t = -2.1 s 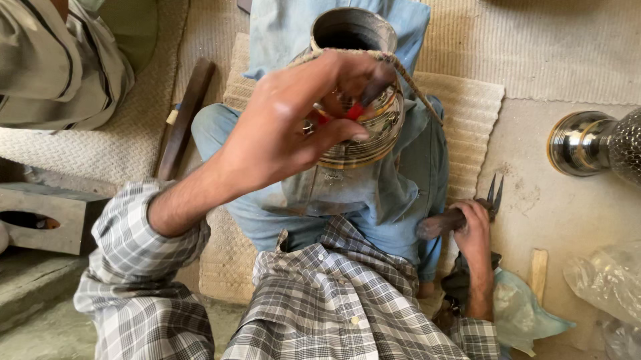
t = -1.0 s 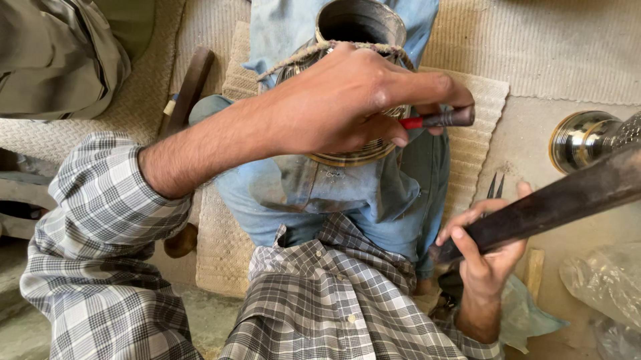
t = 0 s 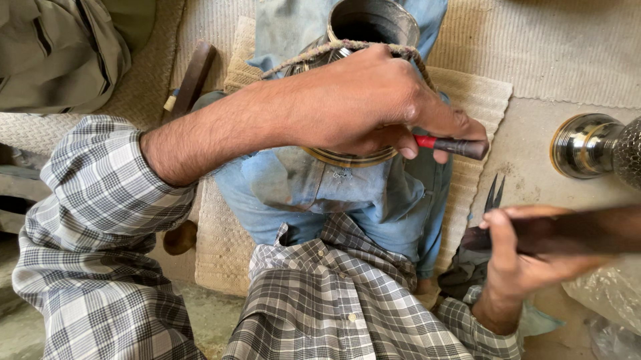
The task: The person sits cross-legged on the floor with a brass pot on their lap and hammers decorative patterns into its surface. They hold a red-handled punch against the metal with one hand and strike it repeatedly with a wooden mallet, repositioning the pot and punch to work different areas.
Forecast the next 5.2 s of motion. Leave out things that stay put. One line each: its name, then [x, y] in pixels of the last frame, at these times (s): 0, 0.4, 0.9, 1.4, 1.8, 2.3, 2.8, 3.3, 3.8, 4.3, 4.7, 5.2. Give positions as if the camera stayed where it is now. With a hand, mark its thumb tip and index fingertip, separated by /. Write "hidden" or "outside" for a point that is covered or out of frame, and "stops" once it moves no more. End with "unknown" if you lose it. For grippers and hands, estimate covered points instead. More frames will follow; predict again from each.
red-handled metal punch: [449, 146] [449, 140] [443, 139] [430, 154] [421, 166] [420, 167] [408, 182] [426, 97] [391, 90] [406, 90] [411, 94] [417, 112]
dark wooden mallet stick: [561, 232] [557, 178] [527, 172] [581, 198] [595, 217] [586, 221] [488, 206] [496, 165] [546, 148] [582, 137] [603, 169] [509, 129]
engraved brass pot: [358, 87] [358, 85] [355, 87] [351, 90] [349, 92] [356, 91] [360, 87] [360, 81] [372, 82] [364, 81] stops
left hand: [410, 160]/[489, 132] [412, 154]/[485, 122] [413, 145]/[474, 116] [404, 165]/[463, 129] [396, 173]/[445, 147] [393, 172]/[442, 149] [380, 165]/[433, 162] [411, 124]/[437, 64] [389, 120]/[401, 70] [398, 118]/[417, 53] [397, 118]/[420, 65] [401, 130]/[432, 85]
right hand: [499, 221]/[594, 225] [486, 203]/[569, 187] [495, 203]/[577, 178] [510, 207]/[581, 193] [524, 220]/[584, 209] [517, 209]/[576, 205] [489, 219]/[535, 204] [435, 192]/[459, 178] [467, 209]/[502, 184] [495, 198]/[545, 166] [529, 187]/[571, 172] [543, 179]/[608, 141]

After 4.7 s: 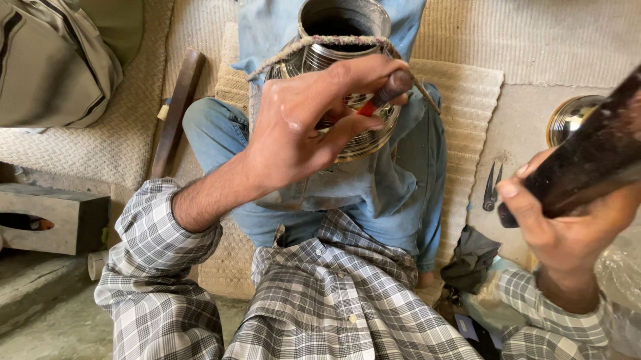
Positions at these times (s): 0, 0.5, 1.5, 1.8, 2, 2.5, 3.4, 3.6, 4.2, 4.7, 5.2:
red-handled metal punch: [384, 95] [390, 113] [417, 171] [412, 181] [410, 184] [418, 124] [384, 103] [367, 101] [337, 90] [423, 152] [419, 148]
dark wooden mallet stick: [583, 160] [490, 125] [481, 190] [526, 242] [529, 265] [545, 166] [571, 101] [557, 84] [471, 111] [507, 195] [513, 188]
left hand: [374, 119]/[388, 67] [378, 131]/[400, 86] [382, 169]/[448, 165] [380, 179]/[446, 181] [378, 179]/[445, 186] [388, 143]/[448, 100] [350, 119]/[380, 82] [347, 117]/[360, 79] [355, 115]/[340, 68] [384, 161]/[452, 145] [380, 153]/[447, 135]
right hand: [514, 181]/[553, 164] [526, 172]/[583, 132] [453, 202]/[513, 204] [454, 200]/[484, 199] [464, 202]/[487, 206] [482, 190]/[571, 183] [544, 159]/[564, 96] [527, 148]/[527, 97] [538, 165]/[557, 114] [443, 206]/[519, 200] [469, 199]/[542, 195]

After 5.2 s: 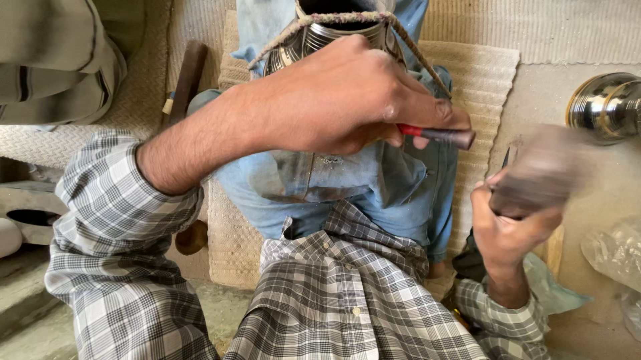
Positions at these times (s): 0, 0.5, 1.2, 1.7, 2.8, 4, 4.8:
red-handled metal punch: [436, 134] [385, 92] [431, 123] [421, 88] [337, 105] hidden [358, 105]
dark wooden mallet stick: [538, 175] [539, 100] [524, 135] [545, 146] [556, 32] [451, 125] [609, 70]
left hand: [392, 141]/[468, 118] [373, 109]/[378, 72] [390, 124]/[460, 99] [392, 108]/[437, 67] [348, 104]/[333, 77] [337, 152]/[286, 112] [356, 112]/[358, 82]
right hand: [488, 188]/[572, 182] [547, 157]/[611, 129] [506, 170]/[583, 147] [489, 176]/[570, 155] [534, 111]/[498, 49] [542, 135]/[576, 136] [571, 130]/[567, 85]

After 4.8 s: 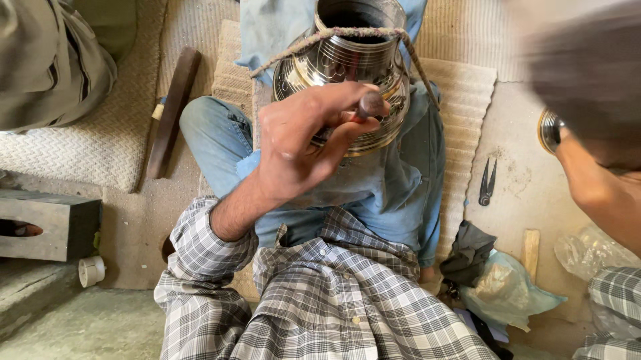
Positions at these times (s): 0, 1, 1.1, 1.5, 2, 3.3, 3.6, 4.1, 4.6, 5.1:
red-handled metal punch: [366, 109] [425, 162] [425, 168] [421, 113] [425, 133] [357, 119] hidden hidden hidden [385, 123]
dark wooden mallet stick: [586, 85] [555, 180] [514, 187] [515, 161] [522, 144] [547, 74] [447, 96] [443, 129] [491, 96] [501, 116]
engraved brass pot: [346, 76] [348, 91] [348, 91] [349, 92] [349, 92] [346, 84] [351, 84] [353, 75] [347, 81] [345, 76]
left hand: [361, 117]/[368, 87] [386, 160]/[444, 144] [378, 160]/[443, 154] [400, 139]/[445, 95] [398, 145]/[445, 113] [353, 125]/[356, 101] [344, 133]/[334, 118] [346, 147]/[319, 121] [358, 124]/[355, 90] [386, 132]/[411, 103]
right hand: [553, 139]/[552, 97] [488, 188]/[535, 181] [481, 188]/[525, 178] [476, 185]/[543, 170] [502, 174]/[582, 152] [533, 147]/[533, 108] [524, 168]/[513, 122] [588, 147]/[545, 120] [569, 140]/[578, 89] [561, 167]/[614, 120]

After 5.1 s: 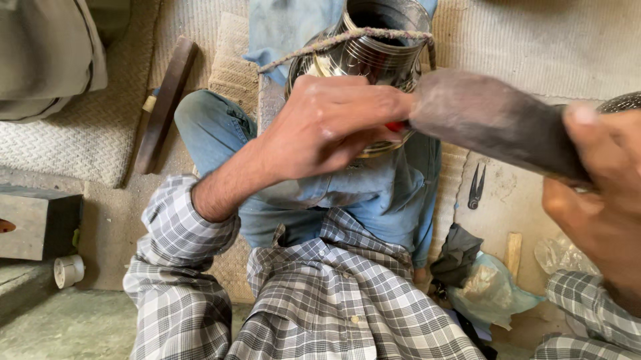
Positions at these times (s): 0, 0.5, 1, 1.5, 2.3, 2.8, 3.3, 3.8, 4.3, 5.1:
red-handled metal punch: [399, 125] [432, 147] [433, 123] [433, 134] [372, 102] [386, 43] [454, 77] [431, 56] [398, 48] hidden
dark wooden mallet stick: [501, 125] [582, 182] [558, 186] [614, 177] [584, 85] [564, 72] [640, 148] [553, 88] [616, 32] [479, 75]
engraved brass pot: [362, 77] [361, 73] [361, 72] [355, 55] [351, 54] [354, 43] [356, 30] [347, 22] [344, 20] [347, 31]
left hand: [398, 135]/[427, 107] [405, 154]/[457, 128] [407, 151]/[457, 116] [402, 144]/[464, 110] [354, 113]/[367, 80] [384, 84]/outside [402, 103]/[497, 34] [405, 86]/outside [366, 84]/outside [342, 102]/[320, 59]
right hand: [553, 175]/[610, 133] [509, 181]/[585, 166] [510, 190]/[587, 195] [536, 178]/[582, 167] [591, 141]/[603, 112] [589, 132]/outside [552, 164]/outside [576, 137]/[637, 92] [615, 99]/[587, 98] [585, 74]/[596, 25]

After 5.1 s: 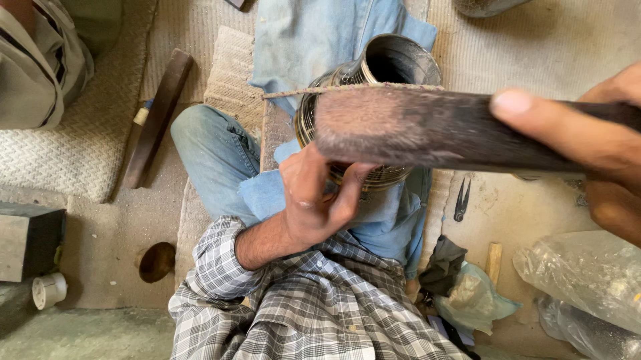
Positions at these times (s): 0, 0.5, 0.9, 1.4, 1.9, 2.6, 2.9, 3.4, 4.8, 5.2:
red-handled metal punch: hidden hidden [360, 141] [400, 132] [438, 162] [436, 166] [421, 133] [377, 116] hidden hidden
dark wooden mallet stick: [461, 130] [442, 125] [452, 101] [581, 75] [547, 151] [532, 170] [597, 107] [514, 64] [448, 92] [437, 115]
engraved brass pot: [369, 115] [367, 114] [364, 126] [370, 113] [373, 126] [371, 126] [371, 110] [360, 102] [386, 89] [384, 85]
left hand: [361, 162]/[350, 137] [350, 160]/[316, 140] [368, 144]/[347, 113] [389, 152]/[399, 113] [412, 178]/[459, 144] [396, 178]/[452, 146] [393, 146]/[420, 103] [372, 132]/[369, 92] [354, 141]/[296, 108] [348, 168]/[301, 141]
right hand: [537, 139]/[544, 105] [532, 133]/[543, 87] [528, 117]/[548, 55] [559, 138]/[605, 66] [539, 197]/[595, 143] [531, 197]/[560, 181] [563, 165]/[569, 155] [583, 118]/[589, 113] [553, 119]/[522, 90] [547, 127]/[488, 99]

